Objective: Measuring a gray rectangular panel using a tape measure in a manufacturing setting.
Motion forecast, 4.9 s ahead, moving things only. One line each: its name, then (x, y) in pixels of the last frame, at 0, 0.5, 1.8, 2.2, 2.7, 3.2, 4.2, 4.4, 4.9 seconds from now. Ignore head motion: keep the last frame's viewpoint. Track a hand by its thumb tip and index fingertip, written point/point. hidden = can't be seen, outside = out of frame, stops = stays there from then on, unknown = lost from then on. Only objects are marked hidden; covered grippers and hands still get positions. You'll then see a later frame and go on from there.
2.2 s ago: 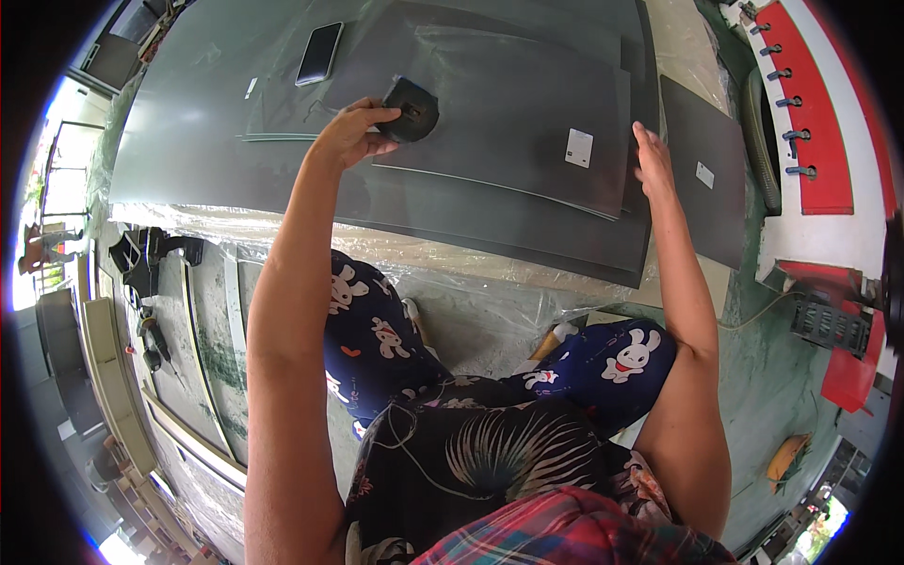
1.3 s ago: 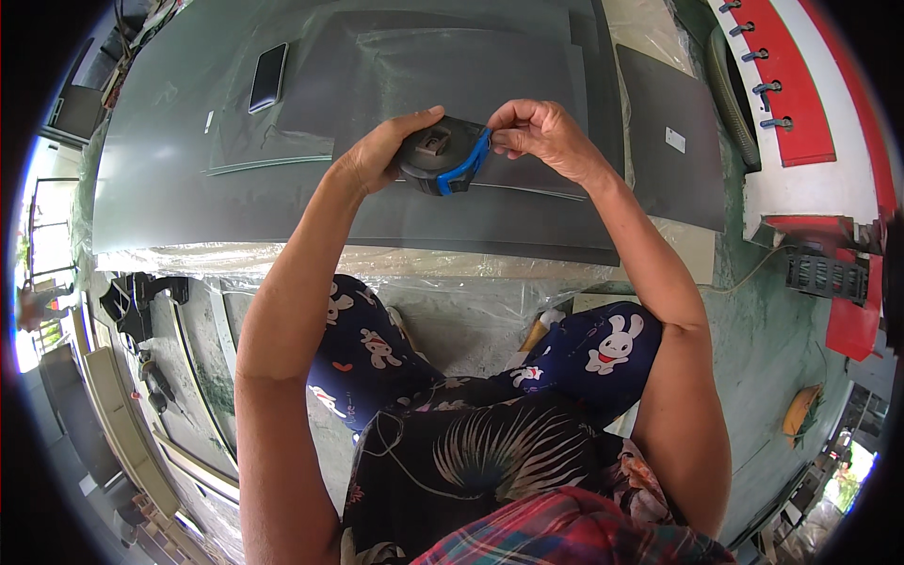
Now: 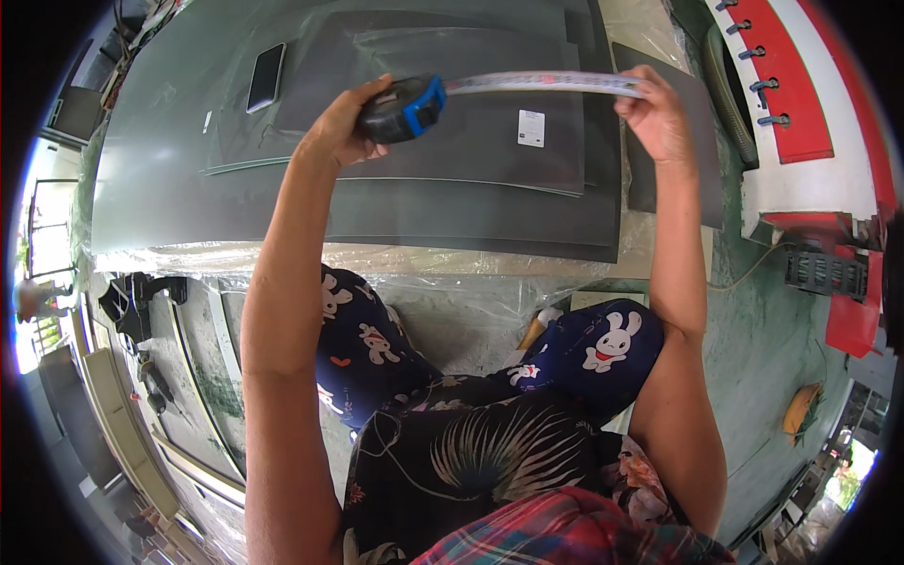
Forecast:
black and blue tape measure: (403, 110) (331, 92) (335, 31) (338, 30) (345, 30) (348, 31) (278, 29) (258, 167) (330, 231)
left hand: (389, 76)/(397, 98) (307, 75)/(323, 78) (309, 20)/(326, 38) (312, 18)/(328, 35) (322, 16)/(333, 34) (323, 16)/(338, 33) (240, 33)/(263, 33) (215, 180)/(246, 153) (315, 250)/(310, 217)
right hand: (644, 86)/(633, 79) (613, 64)/(607, 64) (592, 27)/(591, 32) (587, 40)/(586, 44) (588, 48)/(590, 52) (589, 50)/(595, 56) outside outside (362, 26)/(362, 28)

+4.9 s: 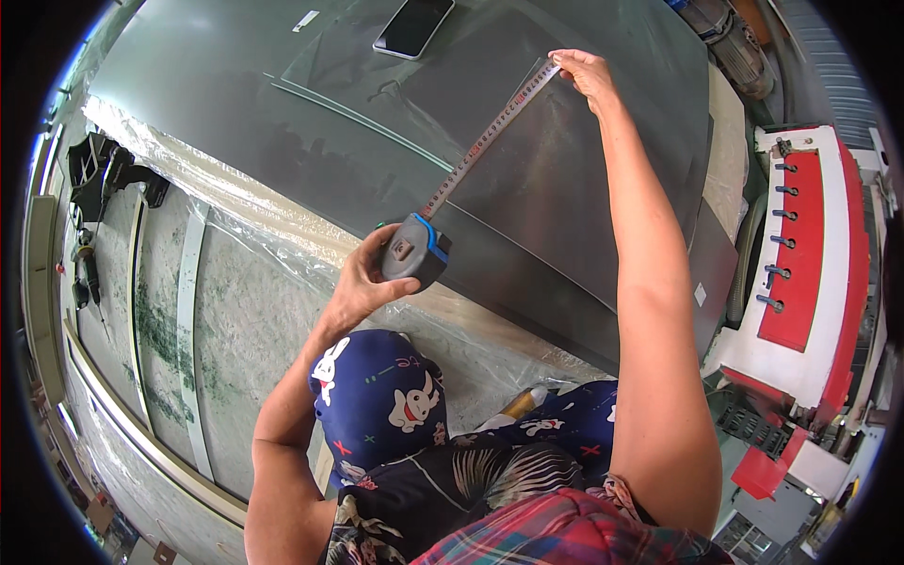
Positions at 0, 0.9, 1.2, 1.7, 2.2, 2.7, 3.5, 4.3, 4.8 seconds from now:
black and blue tape measure: (415, 253) (449, 262) (443, 266) (444, 261) (446, 258) (448, 255) (446, 249) (435, 234) (434, 235)
left hand: (417, 284)/(402, 226) (446, 292)/(429, 241) (439, 293)/(427, 244) (436, 285)/(429, 244) (441, 281)/(431, 242) (442, 277)/(434, 243) (432, 258)/(440, 242) (407, 233)/(445, 239) (406, 233)/(444, 239)
right hand: (553, 56)/(549, 56) (555, 51)/(550, 52) (551, 53)/(547, 53) (545, 58)/(546, 58) (546, 59)/(547, 55) (547, 59)/(549, 56) (555, 68)/(552, 62) (553, 75)/(548, 52) (534, 103)/(553, 55)

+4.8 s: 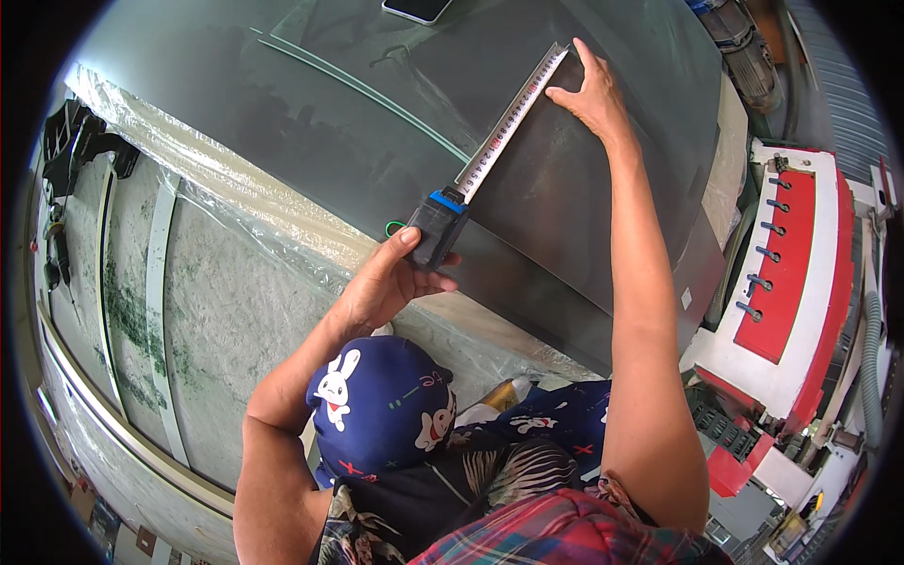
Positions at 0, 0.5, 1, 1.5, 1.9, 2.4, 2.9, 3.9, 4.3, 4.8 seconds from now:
black and blue tape measure: (436, 229) (436, 228) (435, 227) (433, 226) (431, 226) (431, 227) (441, 225) (465, 210) (467, 205) (477, 194)
right hand: (552, 89)/(579, 41) (555, 95)/(581, 46) (537, 130)/(568, 58) (517, 145)/(542, 72) (563, 163)/(574, 117) (560, 46)/(560, 47) (563, 49)/(564, 49) (575, 51)/(568, 47) (578, 51)/(570, 45) (597, 50)/(591, 46)

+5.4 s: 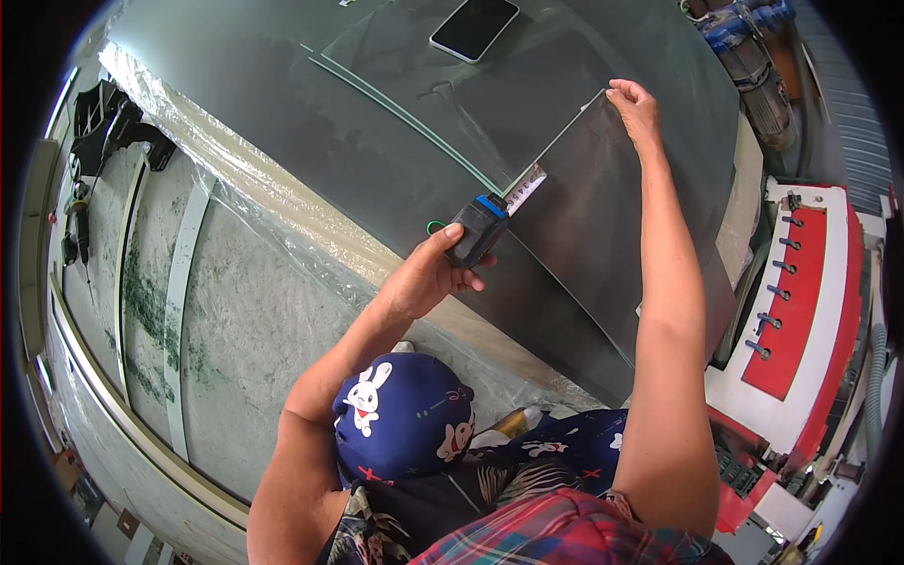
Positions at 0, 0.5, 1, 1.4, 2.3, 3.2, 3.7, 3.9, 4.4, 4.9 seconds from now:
black and blue tape measure: (476, 230) (464, 249) (597, 315) (639, 331) (564, 223) (523, 194) (498, 179) (498, 178) (489, 175) (496, 178)
left hand: (451, 222)/(485, 224) (425, 242)/(473, 236) (618, 323)/(590, 300) (665, 331)/(631, 330) (540, 143)/(517, 179) (503, 119)/(485, 152) (484, 115)/(467, 148) (481, 112)/(466, 145) (457, 106)/(452, 137) (459, 104)/(453, 134)
right hand: (609, 90)/(610, 82) (556, 211)/(538, 195) (631, 329)/(616, 304) (649, 346)/(638, 321) (671, 353)/(660, 350) (639, 346)/(631, 342) (635, 345)/(628, 341) stops

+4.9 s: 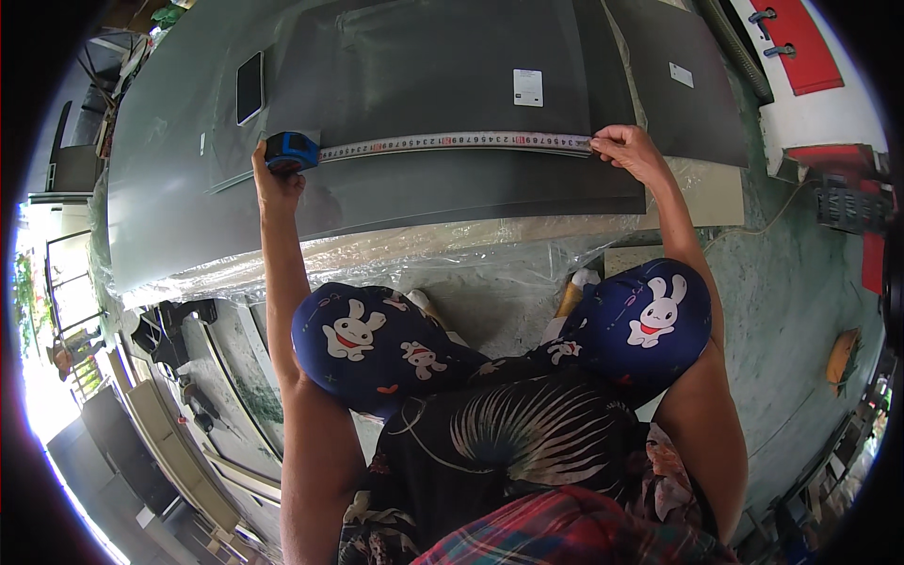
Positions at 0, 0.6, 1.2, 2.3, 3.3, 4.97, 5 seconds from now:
black and blue tape measure: (291, 153) (290, 151) (290, 151) (290, 123) (337, 109) (260, 218) (260, 215)
left hand: (258, 141)/(285, 150) (257, 140)/(284, 152) (258, 140)/(283, 151) (247, 114)/(289, 119) (305, 99)/(330, 102) (265, 224)/(249, 235) (265, 225)/(253, 235)
right hand: (592, 141)/(593, 144) (592, 138)/(592, 138) (584, 140)/(592, 146) (627, 86)/(627, 92) (471, 120)/(478, 109) (715, 125)/(726, 130) (727, 136)/(738, 142)

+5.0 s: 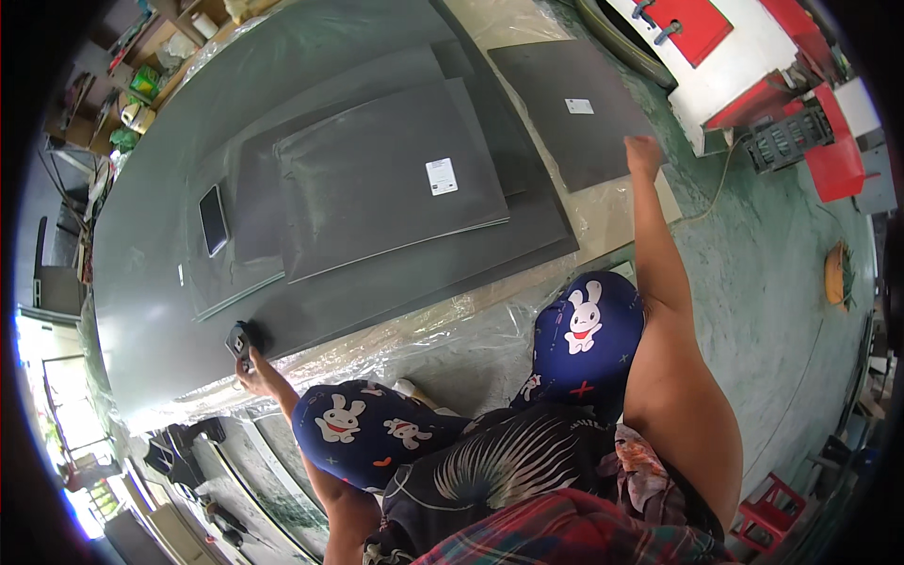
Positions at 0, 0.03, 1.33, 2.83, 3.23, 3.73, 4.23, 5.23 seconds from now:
gray rectangular panel with white label: (576, 110) (578, 109) (583, 91) (534, 135) (519, 143) (514, 138) (515, 134) (507, 137)
left hand: (249, 346)/(237, 358) (249, 348)/(240, 358) (395, 237)/(396, 218) (451, 156)/(451, 136) (425, 174)/(425, 154) (423, 181)/(424, 163) (429, 186)/(428, 166) (371, 169)/(420, 161)
right hand: (619, 137)/(631, 136) (634, 142)/(647, 142) (668, 112)/(665, 113) (612, 212)/(594, 183) (511, 153)/(508, 133) (452, 145)/(440, 116) (413, 153)/(408, 117) (475, 231)/(459, 182)

